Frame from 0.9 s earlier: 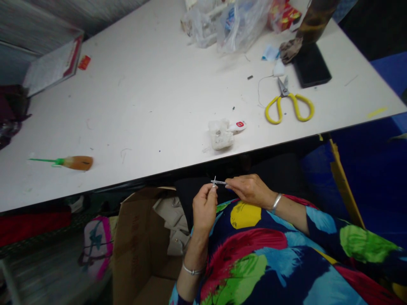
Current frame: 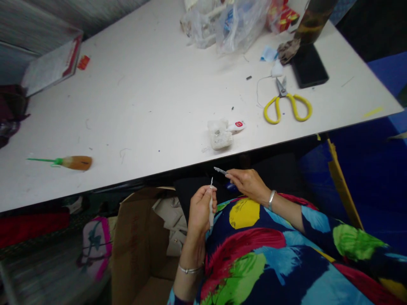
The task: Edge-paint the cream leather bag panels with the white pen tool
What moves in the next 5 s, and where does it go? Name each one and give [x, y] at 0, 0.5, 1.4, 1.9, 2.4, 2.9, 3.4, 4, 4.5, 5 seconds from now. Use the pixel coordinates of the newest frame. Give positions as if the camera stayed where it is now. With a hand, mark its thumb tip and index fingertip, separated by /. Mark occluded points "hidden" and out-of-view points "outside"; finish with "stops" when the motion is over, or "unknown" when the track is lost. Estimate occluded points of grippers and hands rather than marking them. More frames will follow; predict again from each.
white pen tool: [211, 206] [210, 206] [212, 207] [210, 207] [205, 208] [203, 209] [205, 208] [204, 208] [208, 208] [210, 209]
black-handled scissors: [228, 176] [225, 181] [223, 182] [223, 182] [227, 172] [223, 186] [223, 188] [223, 185] [219, 186] [217, 185]
left hand: [216, 189]/[217, 192] [213, 185]/[215, 190] [216, 187]/[215, 190] [213, 185]/[212, 188] [208, 188]/[210, 191] [207, 187]/[205, 194] [208, 187]/[208, 194] [207, 187]/[208, 191] [211, 187]/[211, 192] [212, 187]/[212, 191]
right hand: [229, 175]/[227, 177] [227, 184]/[225, 183] [225, 183]/[223, 184] [224, 184]/[222, 185] [226, 174]/[226, 177] [226, 188]/[226, 188] [225, 190]/[227, 189] [226, 188]/[225, 187] [221, 189]/[219, 188] [219, 189]/[219, 189]

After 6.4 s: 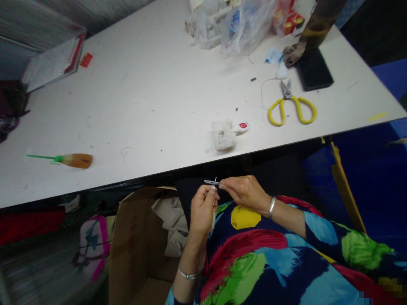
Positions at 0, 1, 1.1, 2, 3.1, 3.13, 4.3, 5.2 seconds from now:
white pen tool: [213, 203] [206, 207] [207, 209] [210, 220] [212, 213] [213, 213] [212, 215] [213, 211]
black-handled scissors: [219, 184] [226, 179] [224, 181] [227, 179] [220, 188] [220, 188] [230, 177] [229, 179]
left hand: [215, 188]/[216, 193] [210, 189]/[209, 189] [213, 189]/[212, 189] [216, 198]/[215, 199] [218, 192]/[219, 197] [218, 194]/[220, 199] [220, 204]/[217, 196] [221, 198]/[219, 195]
right hand: [222, 186]/[222, 187] [228, 182]/[224, 182] [227, 184]/[224, 184] [227, 178]/[228, 180] [224, 190]/[222, 189] [225, 187]/[224, 187] [230, 178]/[228, 182] [230, 180]/[228, 181]

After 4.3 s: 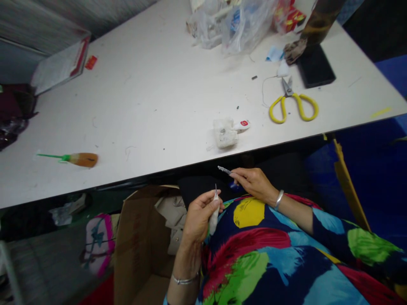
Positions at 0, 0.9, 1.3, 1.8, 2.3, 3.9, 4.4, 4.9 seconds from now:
white pen tool: [214, 212] [215, 207] [214, 207] [215, 215] [214, 210] hidden hidden [206, 202]
black-handled scissors: [231, 175] [231, 176] [226, 182] [235, 172] [222, 185] [330, 120] [351, 97] [376, 93]
left hand: [222, 200]/[219, 194] [223, 195]/[221, 193] [219, 189]/[220, 190] [220, 192]/[222, 198] [219, 187]/[219, 192] unknown
right hand: [232, 175]/[230, 179] [232, 178]/[230, 178] [229, 186]/[227, 185] [233, 175]/[233, 178] [225, 189]/[224, 189] [332, 111]/[334, 110] [364, 87]/[363, 85] [346, 107]/[344, 99]

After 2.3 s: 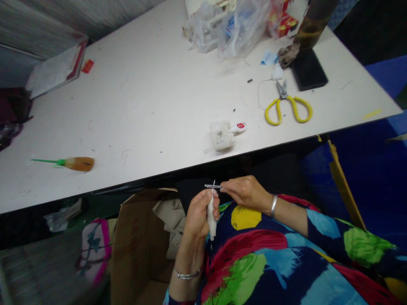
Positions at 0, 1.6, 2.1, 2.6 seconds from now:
white pen tool: [211, 213] hidden hidden [203, 206]
black-handled scissors: [219, 187] [323, 122] [343, 100] [365, 96]
right hand: [222, 192]/[222, 191] [324, 114]/[326, 113] [354, 90]/[353, 88] [337, 110]/[335, 102]

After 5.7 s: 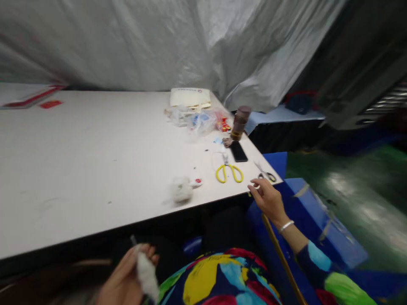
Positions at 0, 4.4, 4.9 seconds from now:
cardboard box of cream panels: [60, 286] outside outside

